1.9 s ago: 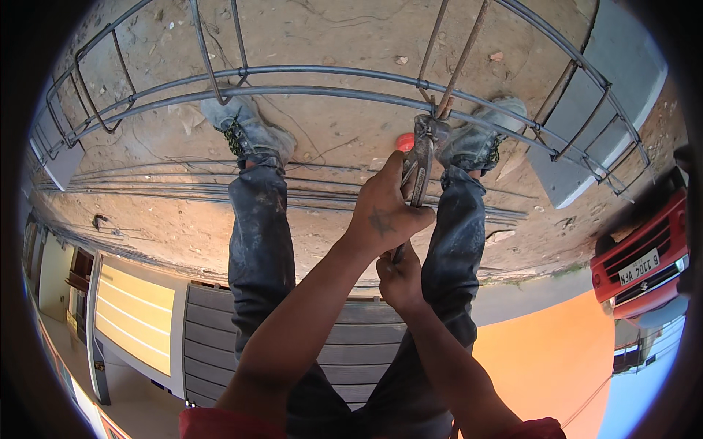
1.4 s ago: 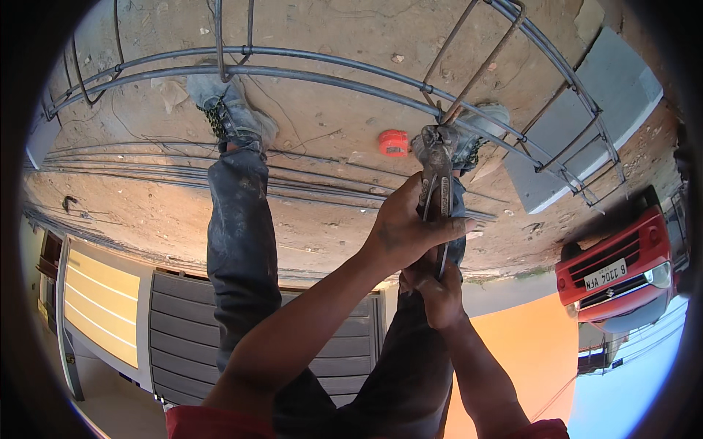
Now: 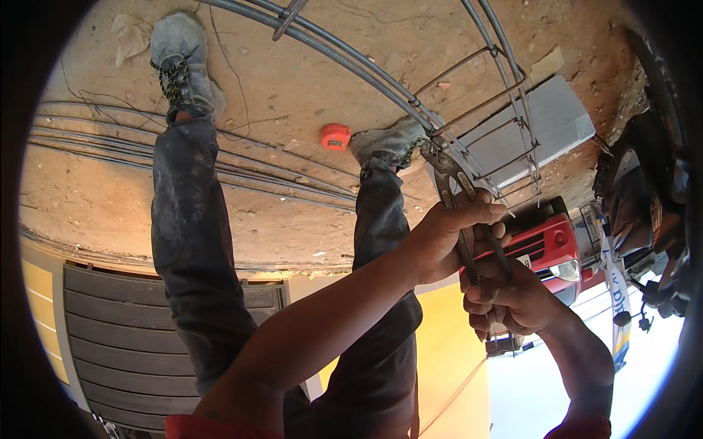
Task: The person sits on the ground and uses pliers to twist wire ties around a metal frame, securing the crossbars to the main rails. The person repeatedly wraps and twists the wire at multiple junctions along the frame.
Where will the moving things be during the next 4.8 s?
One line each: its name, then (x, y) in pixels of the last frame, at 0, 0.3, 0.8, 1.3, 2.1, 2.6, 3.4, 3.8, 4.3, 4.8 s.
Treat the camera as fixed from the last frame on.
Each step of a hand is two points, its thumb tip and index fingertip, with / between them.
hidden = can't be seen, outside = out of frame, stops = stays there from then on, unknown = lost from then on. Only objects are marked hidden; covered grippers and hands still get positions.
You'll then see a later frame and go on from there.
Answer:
steel tie-wire pliers: (461, 200) (428, 194) (417, 179) (415, 171) (394, 178) (398, 168) (405, 181) (405, 187) (415, 219) (378, 254)
left hand: (499, 210)/(488, 203) (457, 219)/(446, 225) (444, 189)/(429, 198) (445, 176)/(432, 184) (416, 199)/(406, 186) (407, 188)/(397, 189) (429, 192)/(413, 196) (436, 190)/(414, 192) (406, 191)/(390, 201) (392, 192)/(383, 197)
right hand: (475, 296)/(471, 293) (411, 276)/(402, 274) (404, 224)/(428, 219) (406, 204)/(422, 201) (361, 240)/(357, 237) (365, 245)/(379, 226) (385, 263)/(368, 247) (403, 264)/(383, 274) (401, 280)/(383, 294) (336, 339)/(307, 315)

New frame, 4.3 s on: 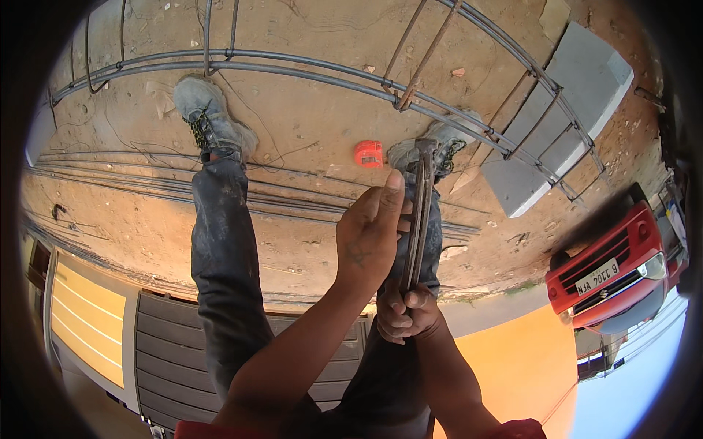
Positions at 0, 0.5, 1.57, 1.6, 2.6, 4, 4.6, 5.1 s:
steel tie-wire pliers: (420, 214) (379, 259) (558, 270) (566, 260) (563, 151) stops
short piece of thin tie wire: hidden hidden (342, 182) (344, 180) (492, 126) (446, 40) (431, 20) (424, 13)
left hand: (401, 181)/(401, 201) (375, 183)/(389, 197) (340, 178)/(336, 202) (342, 177)/(342, 201) (502, 139)/(483, 104) outside (405, 33)/(407, 13) (374, 11)/outside
right hand: (421, 293)/(400, 309) (342, 357)/(317, 328) (458, 360)/(442, 368) (472, 357)/(458, 364) (484, 158)/(471, 142) (430, 39)/(423, 37) (441, 26)/(439, 15) (452, 16)/(449, 7)

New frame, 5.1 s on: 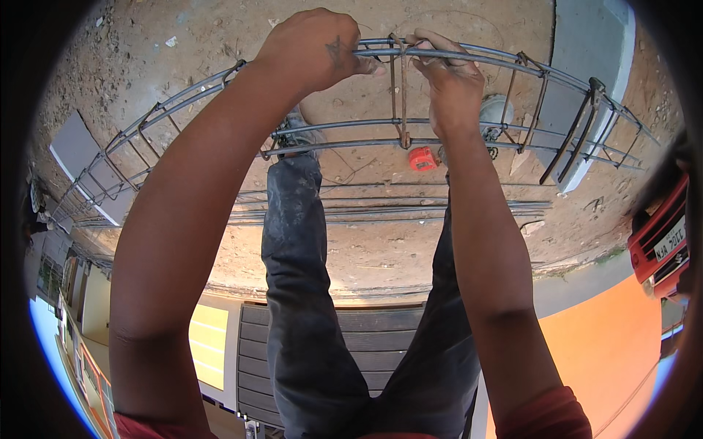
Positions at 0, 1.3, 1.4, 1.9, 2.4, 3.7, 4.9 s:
short piece of thin tie wire: (398, 53) (404, 42) (404, 42) (403, 47) (402, 55) (422, 75) (409, 63)
left hand: (359, 71)/(339, 58) (378, 32)/(388, 26) (379, 34)/(392, 26) (392, 61)/(398, 35) (401, 58)/(387, 31) (421, 80)/(391, 15) (402, 74)/(405, 66)
right hand: (421, 46)/(418, 34) (416, 60)/(411, 66) (419, 64)/(410, 61) (422, 53)/(409, 45) (406, 66)/(399, 81) (415, 60)/(435, 75) (431, 69)/(426, 49)

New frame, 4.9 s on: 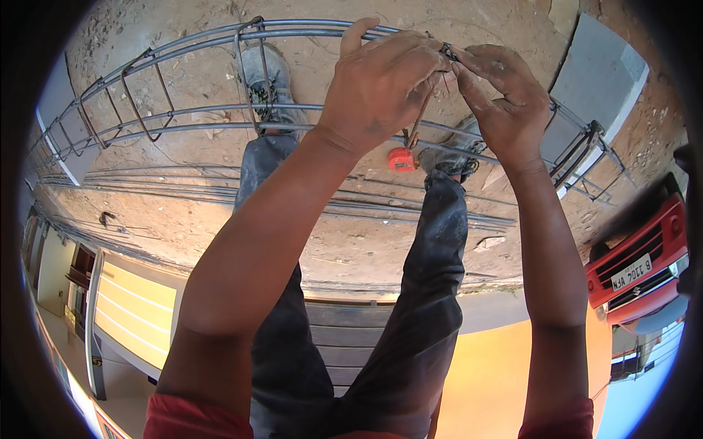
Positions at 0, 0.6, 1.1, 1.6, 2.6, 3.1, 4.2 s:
steel tie-wire pliers: (578, 156) (578, 156) (578, 156) (578, 156) (566, 162) (583, 158) (516, 29)
short piece of thin tie wire: (446, 64) (443, 46) (430, 39) stops
left hand: (431, 72)/(437, 65) (412, 32)/(430, 28) (436, 18)/(451, 20) (317, 79)/(305, 75) (408, 141)/(406, 132) (561, 190)/(546, 153) (538, 97)/(516, 86)
right hand: (458, 75)/(461, 55) (449, 81)/(453, 61) (429, 65)/(440, 53) (443, 34)/(460, 27) (550, 170)/(576, 166) (590, 188)/(584, 171) (582, 66)/(536, 35)

